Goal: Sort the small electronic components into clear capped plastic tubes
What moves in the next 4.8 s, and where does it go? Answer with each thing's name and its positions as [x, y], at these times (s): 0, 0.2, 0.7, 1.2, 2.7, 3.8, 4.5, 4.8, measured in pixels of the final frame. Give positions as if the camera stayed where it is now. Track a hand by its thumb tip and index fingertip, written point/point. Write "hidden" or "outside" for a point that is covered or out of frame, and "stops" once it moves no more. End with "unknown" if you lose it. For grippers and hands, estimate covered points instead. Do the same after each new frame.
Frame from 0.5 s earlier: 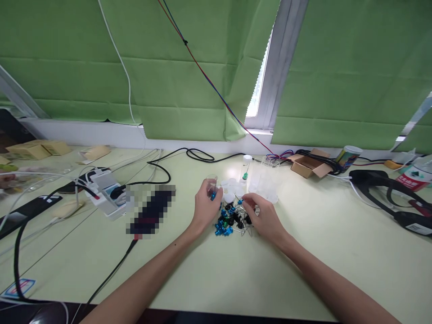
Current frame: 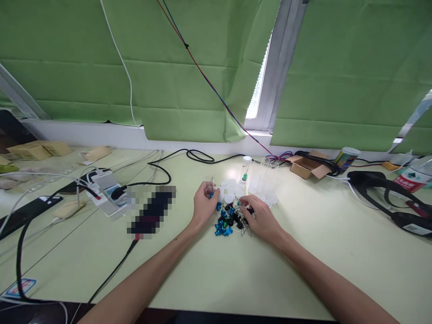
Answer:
clear plastic tube: [212, 189] [212, 189] [211, 190] [211, 190] [212, 189] [212, 191] [217, 191] [221, 193]
right hand: [242, 207]/[238, 204] [242, 208]/[237, 203] [232, 211]/[227, 207] [228, 213]/[222, 204] [229, 212]/[224, 206] [234, 208]/[229, 210] [240, 205]/[238, 208] [242, 204]/[240, 203]

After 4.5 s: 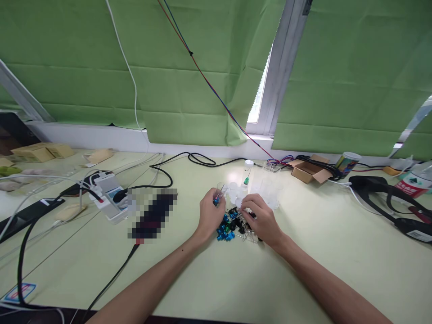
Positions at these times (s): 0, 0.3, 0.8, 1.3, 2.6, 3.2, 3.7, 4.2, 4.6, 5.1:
clear plastic tube: [219, 194] [223, 197] [229, 201] [232, 204] hidden hidden hidden hidden hidden hidden
white tube cap: hidden hidden hidden hidden [248, 203] [249, 203] [252, 206] [255, 208] stops
bunch of blue long-lead components: [217, 200] [220, 202] [225, 206] [228, 206] hidden hidden hidden hidden hidden hidden
left hand: [223, 197]/[223, 199] [225, 200]/[227, 198] [227, 204]/[232, 202] [227, 207]/[232, 207] [231, 212]/[236, 211] [230, 212]/[235, 212] [230, 211]/[235, 216] [231, 213]/[236, 216] stops
right hand: [243, 209]/[241, 212] [246, 209]/[244, 207] [251, 207]/[245, 201] [251, 209]/[245, 206] [255, 199]/[249, 200] [247, 205]/[245, 196] [246, 206]/[245, 205] [247, 205]/[247, 208] [249, 205]/[244, 205] [246, 206]/[246, 212]

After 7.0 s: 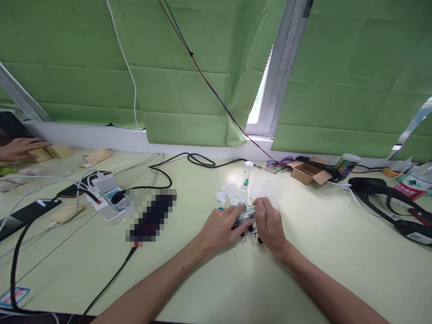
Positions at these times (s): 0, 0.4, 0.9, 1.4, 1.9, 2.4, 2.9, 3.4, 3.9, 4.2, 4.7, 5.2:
right hand: [260, 203]/[254, 209] [257, 204]/[254, 209] [248, 209]/[251, 211] [250, 207]/[254, 215] [251, 206]/[254, 215] [252, 206]/[253, 215] [253, 206]/[255, 217] [250, 206]/[249, 210] [246, 209]/[247, 203] [247, 208]/[253, 217] stops

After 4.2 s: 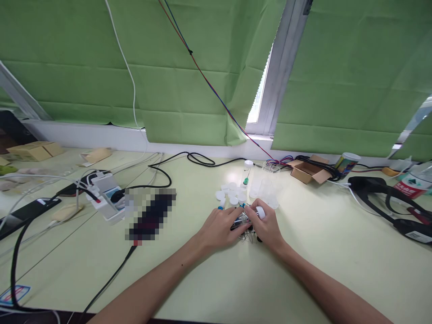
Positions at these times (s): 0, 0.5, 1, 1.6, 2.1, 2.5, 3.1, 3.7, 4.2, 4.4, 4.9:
clear plastic tube: [240, 220] [241, 221] [241, 220] [241, 221] [241, 220] [241, 219] [243, 214] [240, 213] [242, 213] [242, 213] [234, 199]
white tube cap: [260, 212] [262, 213] [262, 213] [261, 213] [261, 213] [261, 212] [254, 208] [250, 206] [250, 206] [250, 207] [241, 195]
bunch of blue long-lead components: [235, 224] [236, 224] [236, 225] [236, 224] [236, 225] [236, 223] [236, 221] [236, 218] [238, 218] [238, 216] [230, 205]
left hand: [247, 224]/[247, 213] [248, 224]/[247, 215] [248, 224]/[247, 216] [248, 224]/[247, 216] [248, 224]/[247, 214] [248, 223]/[248, 214] [243, 206]/[249, 215] [236, 199]/[247, 209] [242, 204]/[248, 210] [250, 213]/[248, 209] [240, 203]/[234, 195]
right hand: [246, 206]/[252, 216] [248, 207]/[254, 216] [249, 207]/[254, 217] [249, 207]/[254, 217] [251, 205]/[255, 218] [250, 204]/[249, 208] [252, 205]/[251, 194] [250, 204]/[248, 192] [251, 204]/[249, 191] [251, 204]/[250, 190] [255, 203]/[253, 195]

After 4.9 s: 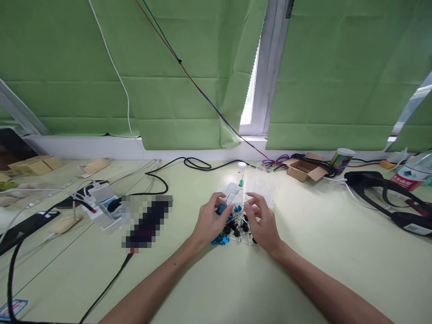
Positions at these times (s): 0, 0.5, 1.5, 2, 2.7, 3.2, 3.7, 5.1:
clear plastic tube: [225, 202] [218, 179] [230, 174] stops
white tube cap: [231, 198] [220, 169] [231, 165] stops
bunch of blue long-lead components: [221, 209] hidden hidden [233, 181] stops
left hand: [231, 206]/[226, 198] [226, 184]/[222, 181] [236, 178]/[232, 175] [233, 180]/[230, 175] [215, 195]/[216, 188] [218, 197]/[221, 195] [229, 212]/[230, 217] [231, 218]/[224, 226]
right hand: [246, 205]/[245, 197] [238, 213]/[239, 223] [239, 212]/[239, 224] [239, 213]/[241, 224] [238, 214]/[239, 226] [240, 212]/[242, 224] stops

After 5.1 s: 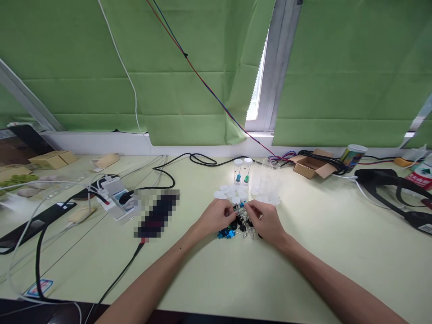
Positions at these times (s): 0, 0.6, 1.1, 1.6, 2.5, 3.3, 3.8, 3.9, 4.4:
left hand: [236, 212]/[230, 220] [234, 208]/[228, 217] [234, 203]/[228, 214] [234, 202]/[226, 215] [234, 203]/[229, 214] [239, 210]/[241, 206] [242, 212]/[244, 208] [242, 212]/[244, 208] [240, 209]/[243, 204]
right hand: [246, 205]/[247, 216] [249, 202]/[247, 206] [250, 205]/[242, 201] [250, 206]/[241, 203] [249, 209]/[244, 208] [247, 206]/[246, 210] [243, 206]/[244, 210] [243, 206]/[245, 210] [243, 207]/[242, 206]

